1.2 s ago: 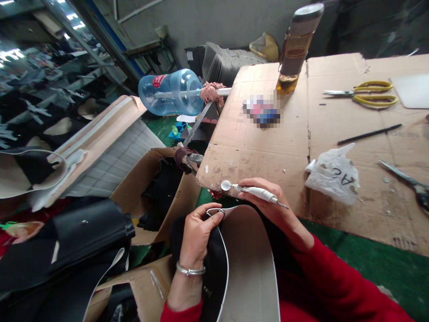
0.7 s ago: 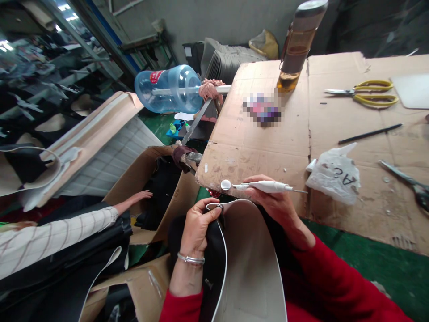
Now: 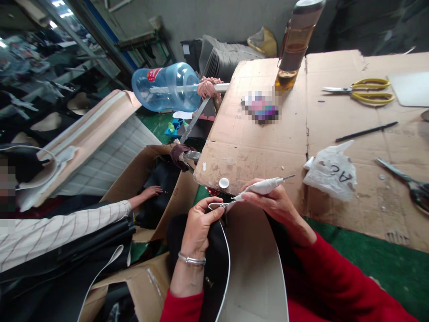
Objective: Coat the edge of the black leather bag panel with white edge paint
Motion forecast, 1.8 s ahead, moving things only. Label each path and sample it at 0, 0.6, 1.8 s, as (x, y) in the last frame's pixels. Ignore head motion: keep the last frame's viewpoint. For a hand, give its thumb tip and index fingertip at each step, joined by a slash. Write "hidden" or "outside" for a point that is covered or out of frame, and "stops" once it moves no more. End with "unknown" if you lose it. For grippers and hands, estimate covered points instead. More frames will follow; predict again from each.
black leather bag panel with pale lining: (241, 259) (245, 262) (211, 281)
white edge paint applicator pen: (264, 186) (267, 185) (280, 186)
left hand: (227, 208)/(221, 201) (228, 209)/(222, 205) (174, 238)/(168, 227)
right hand: (243, 196)/(242, 200) (248, 192)/(246, 197) (257, 181)/(257, 174)

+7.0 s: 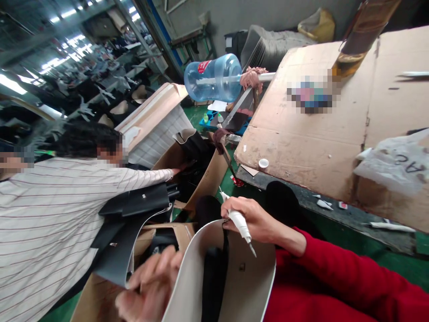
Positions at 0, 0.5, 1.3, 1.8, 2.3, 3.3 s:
black leather bag panel with pale lining: (225, 271) (227, 263) (245, 253) (264, 227) (274, 213) (284, 222)
white edge paint applicator pen: (239, 223) (240, 213) (249, 203) (311, 163) (300, 167) (315, 160)
left hand: (126, 290)/(140, 280) (211, 227)/(221, 210) (235, 206)/(235, 207) (251, 191)/(248, 191) (264, 177)/(260, 177) (279, 184)/(277, 183)
right hand: (223, 225)/(225, 219) (227, 214)/(230, 208) (235, 199)/(237, 195) (287, 159)/(284, 159) (280, 164)/(279, 163) (294, 162)/(291, 174)

